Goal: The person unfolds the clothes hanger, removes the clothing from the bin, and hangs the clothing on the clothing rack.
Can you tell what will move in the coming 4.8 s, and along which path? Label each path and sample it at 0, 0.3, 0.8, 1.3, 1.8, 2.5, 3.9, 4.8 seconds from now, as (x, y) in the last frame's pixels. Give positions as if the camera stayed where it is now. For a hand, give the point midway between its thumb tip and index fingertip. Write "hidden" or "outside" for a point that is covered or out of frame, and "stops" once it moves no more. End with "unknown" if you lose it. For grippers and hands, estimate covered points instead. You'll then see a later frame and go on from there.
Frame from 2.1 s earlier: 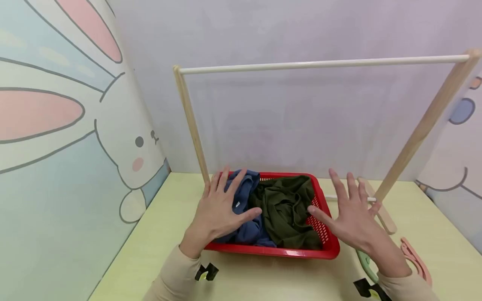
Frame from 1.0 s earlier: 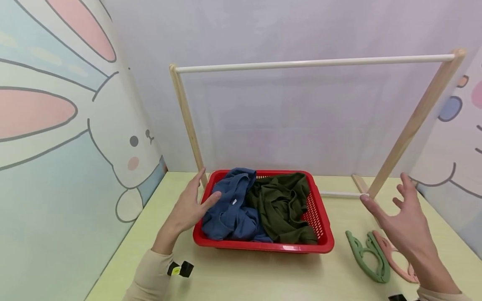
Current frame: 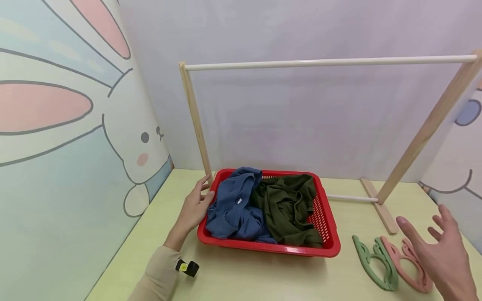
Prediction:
pink folding clothes hanger: (407, 263) (407, 263) (407, 263) (407, 263) (407, 263) (402, 257) (409, 252) (391, 218)
right hand: (431, 216) (432, 218) (436, 221) (435, 237) (423, 245) (413, 256) (418, 257) (398, 220)

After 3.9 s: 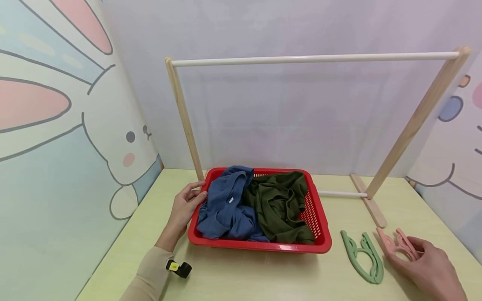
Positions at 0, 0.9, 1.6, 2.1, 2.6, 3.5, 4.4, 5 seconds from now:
pink folding clothes hanger: (398, 247) (383, 213) (343, 178) (328, 168) (324, 171) (323, 169) (318, 168) (313, 169)
left hand: (204, 188) (204, 189) (204, 189) (204, 189) (204, 189) (194, 178) (240, 165) (260, 164)
right hand: (405, 249) (387, 214) (345, 176) (326, 165) (323, 169) (323, 168) (318, 166) (313, 167)

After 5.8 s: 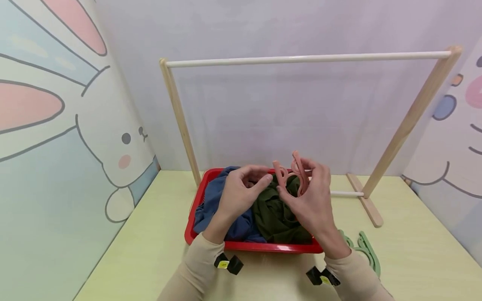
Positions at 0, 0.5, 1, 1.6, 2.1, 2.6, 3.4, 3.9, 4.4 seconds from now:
pink folding clothes hanger: (291, 176) (285, 179) (284, 180) (279, 182) (282, 191) (282, 193) (277, 194) (277, 190) (276, 189)
left hand: (271, 176) (271, 178) (270, 177) (268, 175) (275, 181) (275, 182) (263, 172) (257, 168) (252, 165)
right hand: (293, 176) (286, 179) (284, 180) (287, 177) (298, 183) (299, 185) (306, 180) (311, 177) (312, 176)

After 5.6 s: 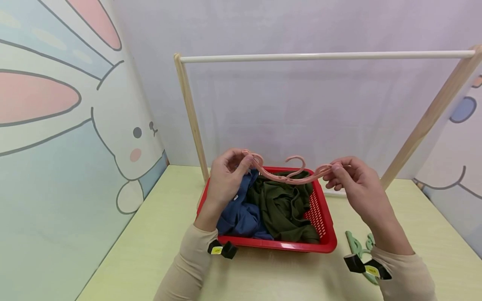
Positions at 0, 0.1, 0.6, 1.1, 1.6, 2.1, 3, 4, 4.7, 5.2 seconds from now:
pink folding clothes hanger: (288, 178) (289, 177) (291, 173) (294, 170) (295, 169) (295, 169) (297, 165) (297, 160) (290, 163) (286, 164)
left hand: (253, 157) (253, 157) (250, 158) (250, 163) (251, 169) (253, 173) (256, 176) (257, 178) (264, 176) (263, 179)
right hand: (334, 168) (335, 168) (339, 165) (344, 163) (348, 161) (349, 161) (352, 160) (350, 159) (344, 162) (339, 164)

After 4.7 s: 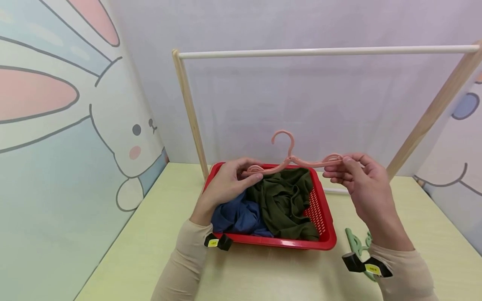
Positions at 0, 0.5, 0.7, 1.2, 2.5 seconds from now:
pink folding clothes hanger: (289, 160) (286, 161) (285, 160) (290, 171) (291, 170)
right hand: (344, 159) (339, 161) (336, 162) (317, 177) (313, 188)

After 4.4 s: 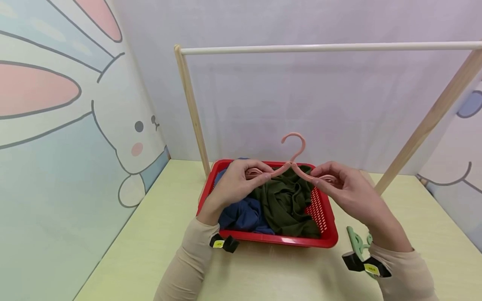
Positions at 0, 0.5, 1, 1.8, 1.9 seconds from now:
pink folding clothes hanger: (291, 163) (289, 162) (285, 161) (264, 154) (263, 153)
left hand: (273, 177) (271, 176) (267, 174) (246, 165) (244, 165)
right hand: (315, 181) (321, 178) (329, 172) (336, 175) (336, 177)

